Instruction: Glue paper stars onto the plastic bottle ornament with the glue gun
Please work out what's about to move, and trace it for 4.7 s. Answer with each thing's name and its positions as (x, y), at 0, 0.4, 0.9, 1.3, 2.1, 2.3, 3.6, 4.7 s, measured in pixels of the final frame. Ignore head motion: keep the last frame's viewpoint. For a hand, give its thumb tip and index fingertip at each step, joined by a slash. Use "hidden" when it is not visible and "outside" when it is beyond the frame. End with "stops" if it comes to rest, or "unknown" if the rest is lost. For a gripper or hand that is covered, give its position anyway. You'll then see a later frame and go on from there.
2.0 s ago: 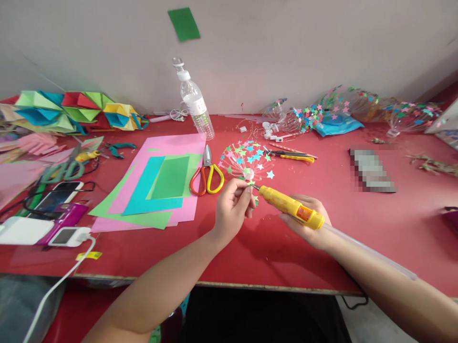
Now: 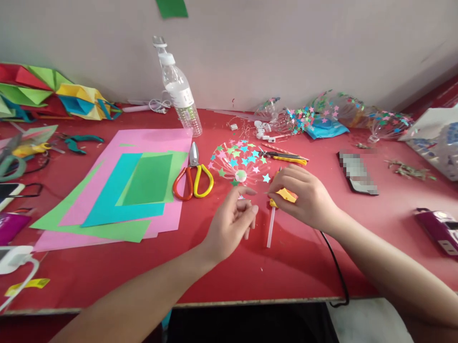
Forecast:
left hand: (258, 206)/(257, 197) (258, 210)/(254, 179) (258, 207)/(259, 186) (263, 206)/(259, 187) (264, 206)/(259, 187) (267, 210)/(260, 187) (267, 212)/(259, 188) (265, 210)/(253, 179)
right hand: (273, 193)/(272, 197) (263, 186)/(263, 190) (265, 186)/(263, 189) (263, 184)/(261, 188) (256, 184)/(259, 181) (256, 184)/(258, 184) (254, 186)/(256, 187) (258, 183)/(258, 185)

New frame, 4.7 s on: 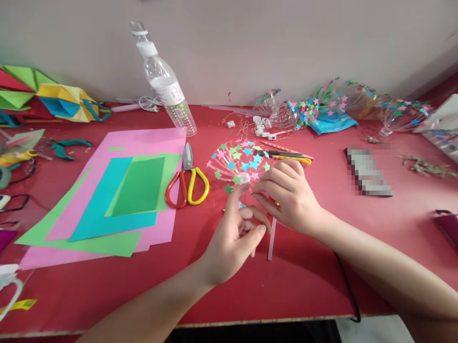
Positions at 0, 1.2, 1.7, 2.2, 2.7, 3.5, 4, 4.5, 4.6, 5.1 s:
yellow hot glue gun: (277, 202) (277, 202) (277, 202) (277, 202) (277, 202) (277, 202) (296, 187) (291, 257) (288, 255) (283, 251)
blue paper star: hidden hidden hidden (246, 211) (254, 222) (255, 218) (251, 213) (236, 201) stops
left hand: (264, 224)/(251, 186) (246, 211)/(234, 229) (237, 213)/(239, 206) (240, 215)/(241, 213) (256, 217)/(252, 228) (253, 222)/(250, 227) (247, 216)/(245, 222) (239, 206)/(235, 209) stops
right hand: (256, 191)/(257, 194) (260, 230)/(271, 231) (248, 211)/(251, 214) (254, 213)/(256, 216) (261, 224)/(263, 227) (296, 209)/(296, 199) (299, 198)/(297, 188) (272, 244)/(278, 235) (270, 245)/(279, 238) (273, 235)/(286, 241)

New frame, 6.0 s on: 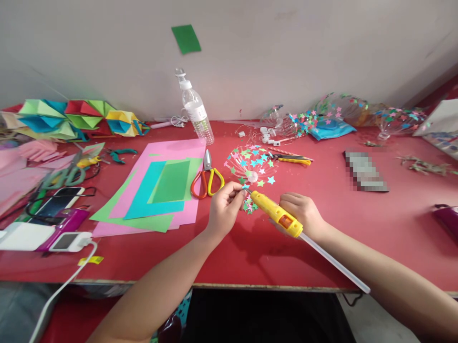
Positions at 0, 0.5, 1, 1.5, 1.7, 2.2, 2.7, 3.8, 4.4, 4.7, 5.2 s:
yellow hot glue gun: (277, 213) (277, 214) (277, 213) (297, 179) (290, 189) (281, 195) stops
blue paper star: (245, 187) (246, 187) (246, 188) (257, 196) (256, 195) (259, 201) (251, 183) stops
left hand: (246, 191)/(245, 196) (246, 191)/(245, 197) (244, 194)/(245, 198) (255, 198)/(254, 204) (255, 197)/(253, 203) (257, 202)/(257, 209) (253, 199)/(253, 187) (252, 200)/(255, 186) stops
right hand: (275, 215)/(286, 221) (274, 216)/(285, 221) (273, 217)/(286, 221) (299, 188)/(302, 183) (295, 197)/(296, 193) (267, 203)/(267, 206) (263, 187)/(263, 194) (256, 191)/(256, 192) (258, 192)/(259, 192) (259, 191)/(259, 192) (258, 187)/(258, 190)

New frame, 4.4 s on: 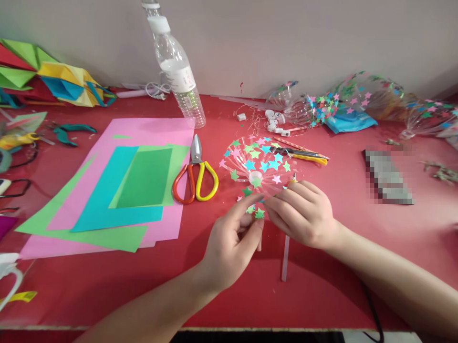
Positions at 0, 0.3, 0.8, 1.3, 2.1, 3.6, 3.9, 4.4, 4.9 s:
green paper star: hidden hidden hidden hidden hidden (255, 200) (260, 194) (260, 195) (265, 200)
blue paper star: (261, 199) (261, 199) (262, 197) (258, 201) (279, 193) (272, 200) (277, 192) (277, 195) (282, 197)
left hand: (262, 219)/(264, 195) (262, 219)/(265, 196) (262, 218)/(267, 196) (257, 204)/(259, 203) (256, 185)/(253, 183) (249, 190)/(248, 197) (250, 190)/(250, 191) (251, 190)/(249, 196) (258, 194)/(253, 201)
right hand: (268, 207)/(269, 207) (269, 205)/(270, 206) (270, 201)/(269, 206) (266, 203)/(266, 206) (324, 189)/(318, 193) (302, 198)/(301, 201) (303, 198)/(301, 201) (301, 200)/(299, 203) (301, 203)/(297, 206)

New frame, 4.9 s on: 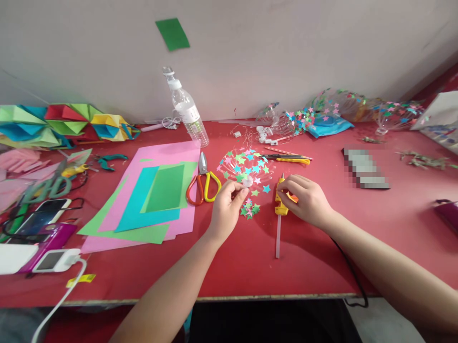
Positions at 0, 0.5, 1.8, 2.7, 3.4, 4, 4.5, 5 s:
plastic bottle ornament with paper stars: (245, 170) (243, 168) (244, 167) (245, 168) (247, 167) (242, 160) stops
green paper star: (255, 192) hidden (258, 182) (259, 184) hidden hidden hidden hidden
blue paper star: (266, 189) hidden (268, 178) (269, 179) hidden hidden hidden hidden
left hand: (248, 188)/(246, 194) (246, 189)/(249, 190) (237, 189)/(236, 183) (251, 180)/(242, 169) (249, 182)/(246, 181) (250, 178)/(242, 175) (253, 180)/(245, 177) (254, 182)/(246, 181)
right hand: (282, 192)/(280, 195) (253, 186)/(253, 189) (269, 170)/(262, 170) (266, 161)/(262, 153) (264, 165)/(259, 156) (270, 175)/(261, 170) (264, 177)/(260, 169) (266, 176)/(261, 178)

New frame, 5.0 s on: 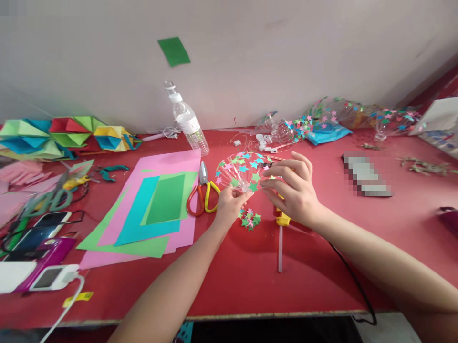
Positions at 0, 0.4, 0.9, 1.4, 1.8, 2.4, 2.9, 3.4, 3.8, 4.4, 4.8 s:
yellow hot glue gun: (283, 211) (283, 211) (283, 211) (283, 211) (283, 211) (283, 211) (283, 211) (283, 211) (286, 207) (288, 228) (291, 234)
green paper star: hidden hidden (256, 197) (245, 203) stops
blue paper star: hidden hidden (267, 194) (256, 202) stops
left hand: (254, 192)/(247, 191) (253, 191)/(247, 189) (249, 192)/(240, 186) (238, 193)/(232, 181) (223, 180)/(223, 174) (223, 183)/(222, 187) (242, 217)/(242, 215) (245, 214)/(246, 218) (259, 223)/(263, 228) (275, 232)/(271, 221) (281, 237)/(275, 239)
right hand: (266, 188)/(261, 190) (264, 192)/(261, 182) (270, 171)/(265, 165) (265, 178)/(262, 171) (267, 178)/(263, 171) (278, 174)/(280, 181) (289, 206)/(293, 208) (293, 217)/(295, 211) (298, 217)/(294, 210) (281, 236)/(290, 235) (280, 238)/(290, 240)

